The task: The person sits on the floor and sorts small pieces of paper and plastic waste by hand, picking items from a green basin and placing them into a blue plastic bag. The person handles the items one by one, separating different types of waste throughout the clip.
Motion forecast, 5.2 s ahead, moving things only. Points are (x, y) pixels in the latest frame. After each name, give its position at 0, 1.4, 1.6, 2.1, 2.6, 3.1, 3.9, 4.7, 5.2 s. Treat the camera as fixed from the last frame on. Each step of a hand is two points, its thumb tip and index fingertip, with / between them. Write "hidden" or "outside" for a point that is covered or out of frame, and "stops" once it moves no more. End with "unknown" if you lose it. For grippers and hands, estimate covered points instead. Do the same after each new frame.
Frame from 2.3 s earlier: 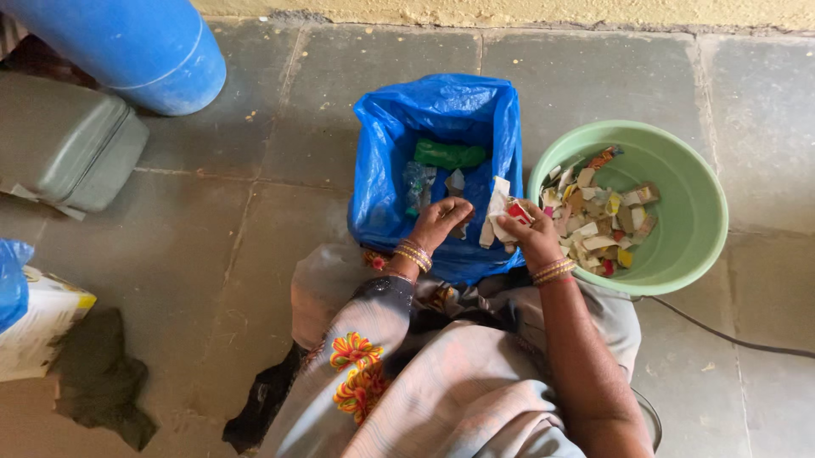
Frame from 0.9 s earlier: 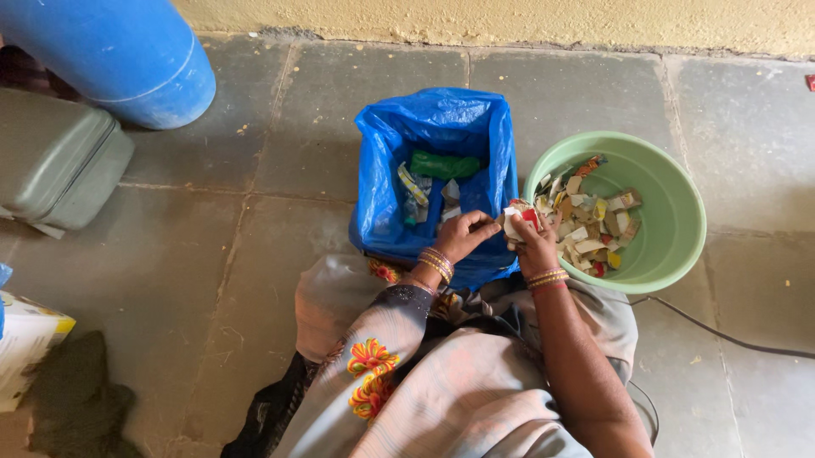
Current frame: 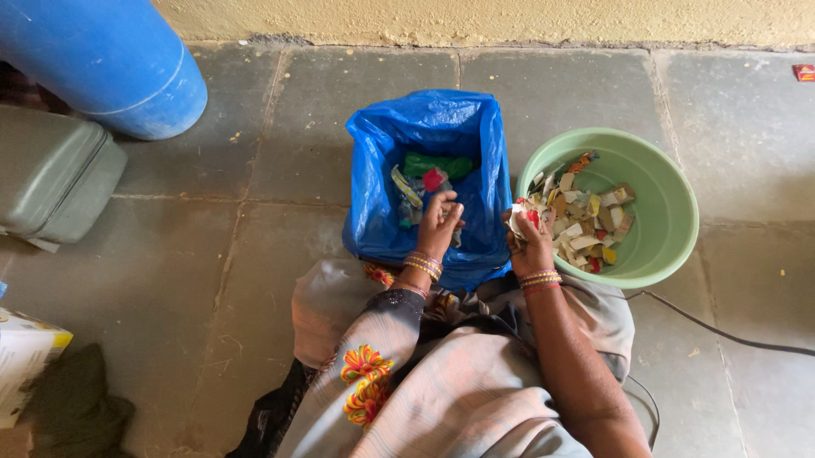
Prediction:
handful of torn paper scraps: (522, 220) (514, 222) (506, 224) (517, 221) (512, 220) (510, 222) stops
white paper scrap: hidden (503, 227) (494, 234) (476, 208) hidden hidden hidden hidden hidden
left hand: (459, 206)/(457, 197) (483, 220)/(485, 221) (482, 221)/(482, 222) (457, 202)/(460, 208) (499, 244)/(488, 242) (501, 243)/(489, 243) (480, 219)/(482, 220) (465, 209)/(467, 212) (473, 212)/(475, 207)
right hand: (523, 213)/(521, 205) (505, 219)/(510, 208) (492, 227)/(496, 215) (514, 217)/(514, 209) (510, 216)/(509, 208) (506, 218)/(509, 211) (510, 217)/(506, 209) (505, 219)/(503, 213) (501, 222)/(500, 214)

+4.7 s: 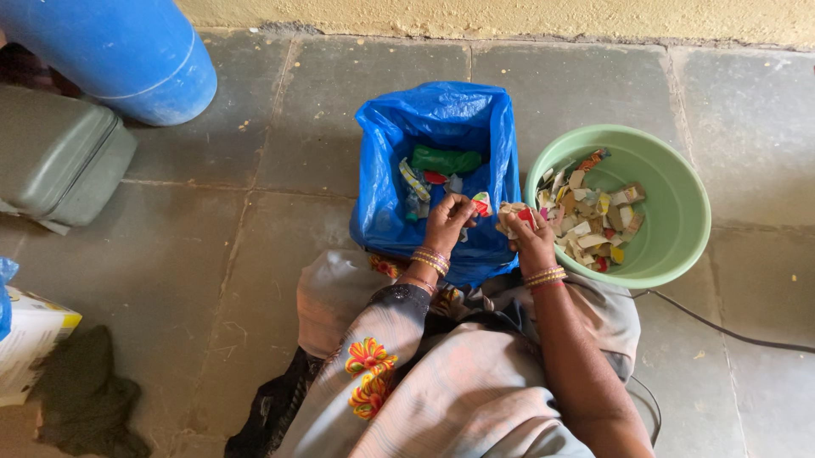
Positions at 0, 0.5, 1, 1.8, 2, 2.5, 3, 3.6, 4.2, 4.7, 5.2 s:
handful of torn paper scraps: (516, 219) (511, 220) (505, 225) (508, 226) (510, 227) (510, 226) (509, 227) (509, 230) (498, 234) (507, 233) (510, 232)
small printed cardboard scrap: hidden hidden hidden hidden (500, 226) (490, 211) hidden hidden hidden hidden hidden
red and white patterned scrap: hidden hidden hidden hidden hidden (523, 218) (519, 218) (516, 219) (491, 219) (475, 204) (470, 210)
left hand: (471, 203)/(472, 206) (479, 206)/(481, 201) (480, 215)/(480, 216) (481, 212)/(479, 213) (496, 229)/(488, 232) (478, 210)/(477, 217) (493, 227)/(488, 229) (481, 211)/(482, 214) (483, 219)/(484, 215) (465, 202)/(466, 202) (464, 203)/(461, 198)
right hand: (510, 214)/(509, 208) (507, 217)/(506, 210) (493, 225)/(496, 216) (513, 215)/(506, 206) (512, 215)/(505, 206) (510, 216)/(508, 207) (506, 218)/(502, 209) (503, 220)/(499, 215) (489, 228)/(485, 222) (518, 209)/(503, 211) (527, 206)/(506, 207)

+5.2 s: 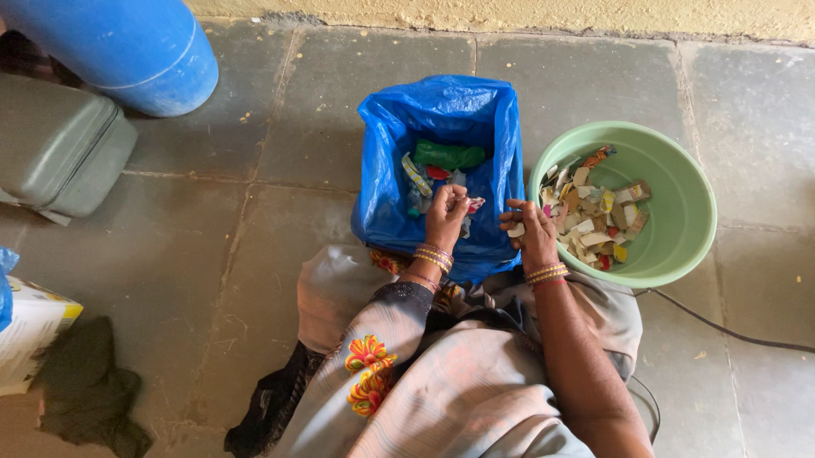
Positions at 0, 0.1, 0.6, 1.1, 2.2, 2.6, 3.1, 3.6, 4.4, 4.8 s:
handful of torn paper scraps: (514, 228) (514, 227) (509, 227) (507, 225) (504, 215) (503, 212) (497, 215) hidden hidden hidden
left hand: (468, 198)/(465, 193) (471, 202)/(469, 194) (502, 240)/(506, 219) (499, 232)/(501, 224) (464, 196)/(462, 196) (479, 209)/(480, 196) (488, 221)/(491, 211) (468, 197)/(465, 187) (474, 200)/(473, 196) (476, 200)/(476, 196)
right hand: (531, 202)/(510, 203) (532, 201)/(511, 202) (525, 201)/(505, 203) (518, 202)/(498, 203) (522, 202)/(504, 201) (527, 201)/(506, 200) (509, 210)/(502, 201) (535, 191)/(526, 185) (564, 220)/(576, 212) (574, 211)/(576, 213)

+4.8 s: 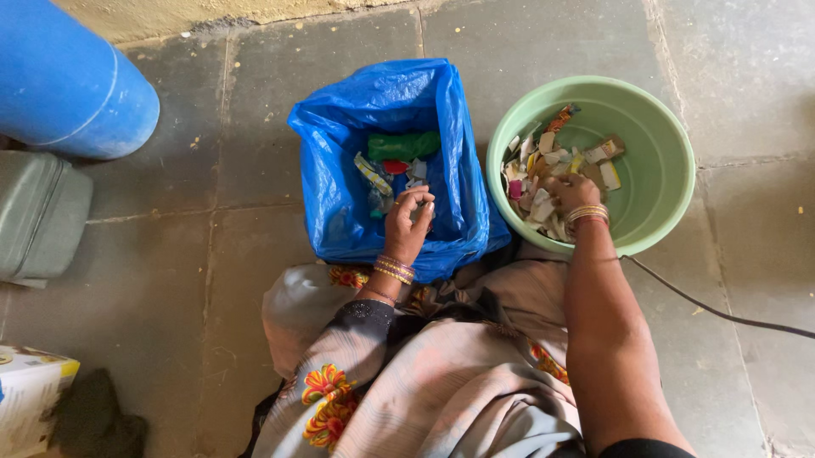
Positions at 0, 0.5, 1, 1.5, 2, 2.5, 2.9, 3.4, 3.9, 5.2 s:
handful of brown cardboard scraps: hidden hidden hidden hidden hidden hidden (542, 204) (549, 175) (517, 187) (479, 211)
pale blue paper scrap: hidden hidden hidden hidden hidden hidden hidden (533, 172) (508, 181) (464, 207)
left hand: (431, 202)/(431, 197) (432, 203)/(432, 200) (433, 206)/(434, 202) (433, 204)/(433, 201) (434, 204)/(434, 201) (434, 205)/(434, 202) (434, 206)/(434, 203) (437, 205)/(436, 204) (442, 210)/(440, 209) (452, 216)/(445, 217)
right hand: (552, 182)/(557, 183) (584, 185)/(594, 181) (554, 193)/(573, 171) (549, 208)/(559, 183) (525, 214)/(528, 195) (523, 224)/(520, 195) (528, 210)/(522, 193) (545, 184)/(543, 175) (516, 196)/(515, 182) (473, 223)/(472, 207)

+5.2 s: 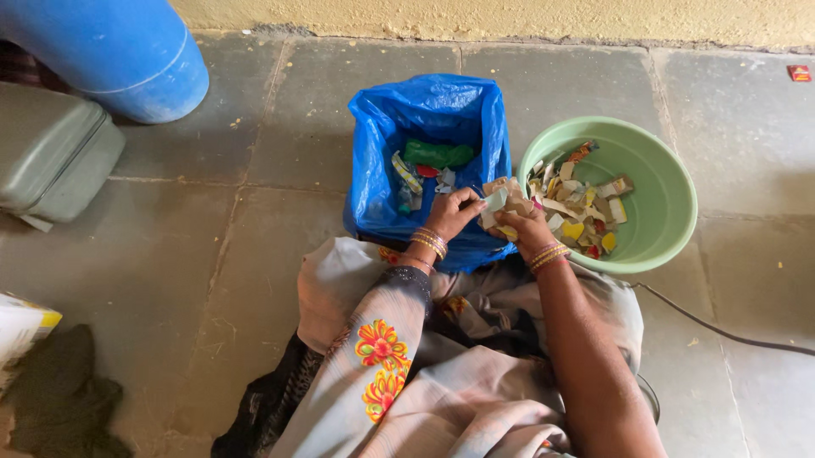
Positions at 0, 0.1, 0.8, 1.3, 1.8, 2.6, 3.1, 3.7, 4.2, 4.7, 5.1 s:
handful of brown cardboard scraps: (507, 206) (507, 207) (509, 205) (576, 184) (600, 188) (599, 192) (607, 189) (590, 190) stops
pale blue paper scrap: (495, 200) (494, 202) (497, 204) (565, 175) (566, 171) (568, 164) (566, 164) (538, 149) hidden hidden hidden
left hand: (485, 204)/(477, 206) (485, 203)/(479, 206) (487, 195)/(486, 182) (559, 181)/(558, 171) (574, 178)/(573, 171) (566, 162)/(562, 160) (565, 160)/(561, 158) (533, 146)/(533, 145) (524, 167)/(524, 162) (565, 191)/(573, 177) (556, 190)/(561, 178)
right hand: (501, 216)/(501, 203) (502, 216)/(501, 202) (507, 216)/(506, 201) (557, 194)/(558, 181) (583, 190)/(591, 169) (605, 181)/(601, 172) (601, 182)/(614, 167) (581, 187)/(589, 176) (579, 187)/(589, 175) (578, 188)/(584, 173) (582, 187)/(591, 178)

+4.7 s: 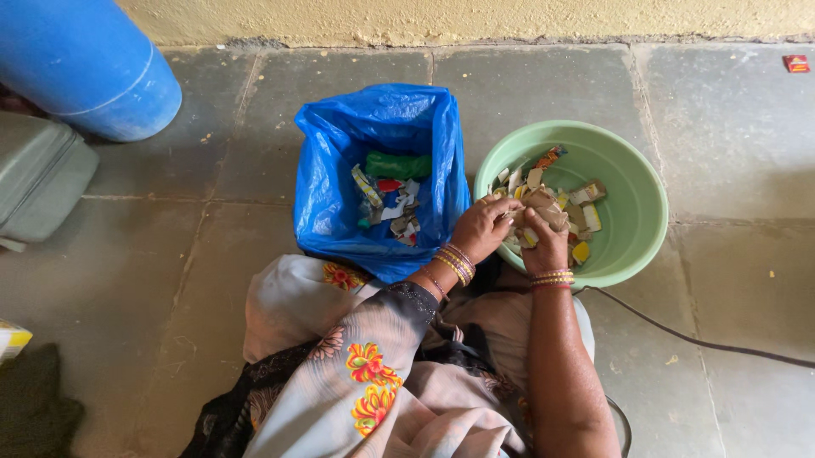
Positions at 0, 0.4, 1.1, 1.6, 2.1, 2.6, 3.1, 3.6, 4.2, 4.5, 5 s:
red scrap with white edge: hidden hidden (446, 201) (446, 201) (446, 201) (446, 201) (445, 202) (437, 195) (393, 213) (371, 223) (371, 223)
left hand: (513, 218)/(519, 203) (502, 218)/(506, 204) (500, 207)/(501, 189) (512, 205)/(508, 198) (453, 184)/(453, 181) (423, 195)/(413, 183) (448, 206)/(439, 196) (429, 188)/(423, 187) (378, 178)/(374, 177) (458, 215)/(454, 213) (520, 227)/(507, 200)
right hand: (531, 213)/(538, 197) (536, 212)/(547, 202) (519, 218)/(524, 202) (512, 218)/(518, 205) (513, 220)/(519, 204) (534, 215)/(542, 203) (531, 216)/(540, 205) stops

